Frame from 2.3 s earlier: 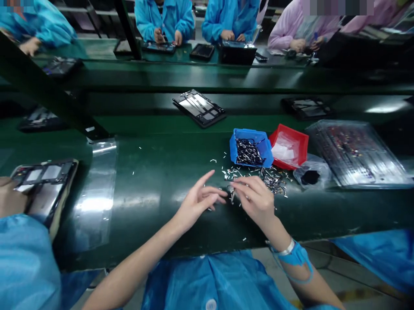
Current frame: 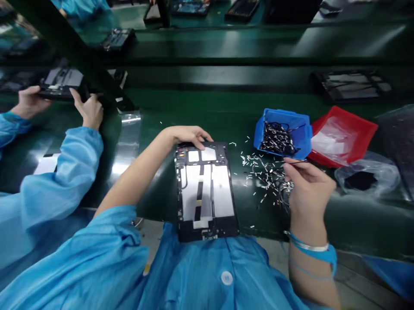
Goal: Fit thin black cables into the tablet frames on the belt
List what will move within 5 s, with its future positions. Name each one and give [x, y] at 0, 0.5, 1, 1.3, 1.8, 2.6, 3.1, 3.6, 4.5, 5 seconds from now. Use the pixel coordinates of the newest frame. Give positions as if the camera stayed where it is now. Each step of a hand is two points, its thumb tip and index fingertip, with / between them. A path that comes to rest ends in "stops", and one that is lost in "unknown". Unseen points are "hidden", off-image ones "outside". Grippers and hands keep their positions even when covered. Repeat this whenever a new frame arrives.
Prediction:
black tablet frame with silver panels: [206, 190] [201, 187] [199, 183] [200, 183] [203, 183] [203, 183] [203, 183] [203, 183] [204, 179] [203, 132]
thin black cable: [285, 165] [195, 174] [190, 176] [191, 176] [192, 176] [190, 175] [191, 175] [192, 176] [192, 161] hidden
left hand: [205, 152]/[213, 146] [164, 188]/[173, 181] [178, 205]/[183, 189] [180, 203]/[184, 190] [185, 207]/[188, 188] [185, 206]/[189, 188] [185, 206]/[188, 189] [185, 206]/[189, 190] [177, 200]/[175, 179] unknown
right hand: [281, 163]/[285, 162] [194, 179]/[191, 167] [190, 179]/[188, 171] [193, 177]/[189, 169] [201, 172]/[197, 170] [191, 167]/[192, 169] [194, 165]/[194, 167] [197, 179]/[193, 172] [228, 198]/[229, 178] [345, 196]/[333, 191]

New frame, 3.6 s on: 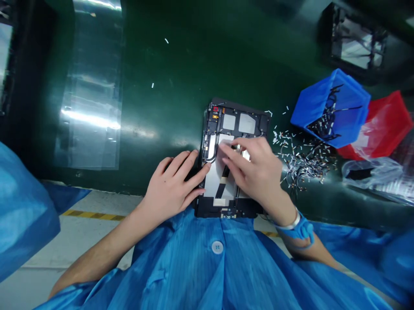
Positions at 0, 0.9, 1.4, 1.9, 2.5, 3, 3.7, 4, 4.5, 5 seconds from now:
black tablet frame with silver panels: [232, 160] [241, 156] [265, 77] outside outside outside hidden hidden hidden hidden
thin black cable: [216, 149] [237, 128] hidden hidden hidden hidden hidden hidden hidden hidden
left hand: [204, 187]/[208, 166] [202, 182]/[196, 151] unknown
right hand: [225, 154]/[219, 143] [279, 187]/[281, 161] [368, 188]/[354, 181] [360, 172]/[353, 168] [356, 162]/[354, 165] unknown

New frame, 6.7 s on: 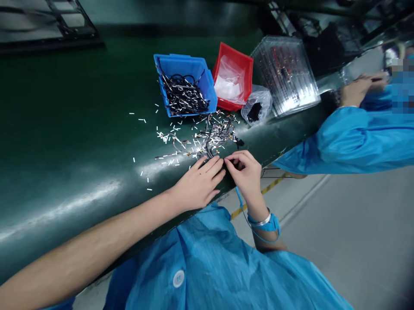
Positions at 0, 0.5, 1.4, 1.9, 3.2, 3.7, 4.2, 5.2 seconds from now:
black tablet frame with silver panels: [44, 22] [44, 22] [44, 22] [44, 22] outside outside outside [135, 181]
thin black cable: hidden [221, 163] [203, 119] [197, 98] [189, 99] [208, 89] [205, 105] [79, 199]
left hand: [220, 192]/[224, 171] [215, 185]/[221, 172] [202, 131]/[205, 139] [173, 112]/[178, 98] outside unknown
right hand: [227, 159]/[224, 161] [221, 163]/[223, 160] [209, 109]/[201, 106] [204, 75]/[196, 87] [195, 100]/[181, 90] [214, 95]/[201, 78] [204, 101]/[198, 100] [75, 199]/[76, 193]

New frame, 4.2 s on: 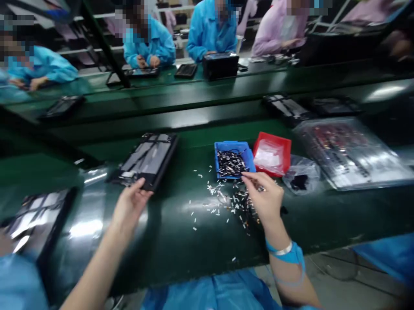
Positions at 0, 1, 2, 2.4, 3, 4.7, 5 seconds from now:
black tablet frame with silver panels: [146, 161] [185, 217] [185, 217] [185, 217] [185, 217] [154, 131] [120, 133]
thin black cable: [243, 177] [159, 219] [161, 215] [162, 215] [161, 215] hidden hidden
thin black cable: hidden hidden hidden hidden hidden [221, 202] [211, 203]
left hand: [146, 191]/[142, 192] [149, 254]/[152, 235] [161, 251]/[160, 229] [161, 250]/[161, 228] [160, 250]/[162, 228] [149, 151]/[144, 139] [154, 161]/[148, 152]
right hand: [242, 175]/[238, 174] [157, 218]/[159, 214] [170, 224]/[164, 223] [170, 222]/[163, 220] [166, 213]/[162, 205] [224, 207]/[223, 210] [222, 203]/[220, 209]

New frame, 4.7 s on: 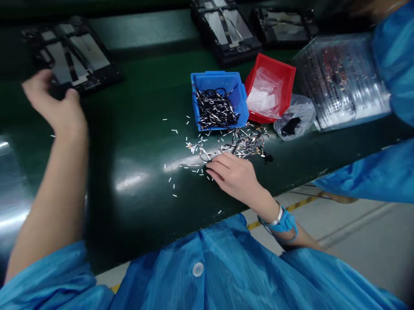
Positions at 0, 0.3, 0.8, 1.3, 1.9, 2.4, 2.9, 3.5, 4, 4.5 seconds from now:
black tablet frame with silver panels: [74, 57] outside stops
black tablet frame with silver panels: [283, 26] [283, 26] [283, 26] [283, 26] [283, 26] [283, 26] [283, 26] [283, 26] outside outside
thin black cable: [206, 161] [193, 165] [208, 177] [209, 171] [191, 170] [183, 162] [201, 155] [248, 133] [289, 139] [277, 137]
left hand: [78, 99]/[54, 73] [97, 116]/[79, 101] [216, 180]/[212, 188] [201, 179]/[212, 170] [193, 172]/[200, 146] [182, 163]/[182, 121] [182, 163]/[184, 127] [196, 25]/[195, 36] [228, 13]/[220, 13] outside
right hand: [210, 167]/[209, 170] [207, 162]/[204, 169] [217, 171]/[212, 177] [224, 161]/[214, 161] [194, 174]/[185, 175] [267, 103]/[262, 99] [209, 147]/[199, 151] [253, 136]/[247, 136] [285, 142]/[281, 139] [277, 135]/[275, 136]

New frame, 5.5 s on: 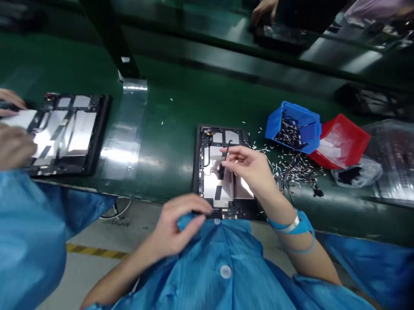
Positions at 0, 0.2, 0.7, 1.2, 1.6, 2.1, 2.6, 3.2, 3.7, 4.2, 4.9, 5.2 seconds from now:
black tablet frame with silver panels: [224, 172] [223, 171] [223, 168] [223, 168] [223, 168] [223, 168] [223, 168] [223, 168] [223, 146] [241, 115] [273, 60] [273, 60]
thin black cable: [226, 155] [212, 157] [210, 159] [210, 158] [209, 159] [209, 158] [209, 159] [210, 157] [200, 128] hidden hidden hidden
left hand: [205, 211]/[215, 213] [191, 185]/[195, 170] [197, 189]/[202, 171] [198, 187]/[201, 170] [198, 186]/[201, 171] [195, 187]/[196, 172] [204, 191]/[206, 170] [197, 190]/[197, 164] [188, 165]/[185, 142] unknown
right hand: [220, 163]/[219, 152] [209, 161]/[207, 153] [208, 160]/[206, 153] [209, 160]/[205, 154] [208, 161]/[204, 153] [225, 159]/[219, 151] [217, 173]/[211, 167] [246, 162]/[241, 145] [256, 170]/[250, 152] [294, 191]/[289, 180] [295, 185]/[285, 180] [289, 182]/[283, 178]

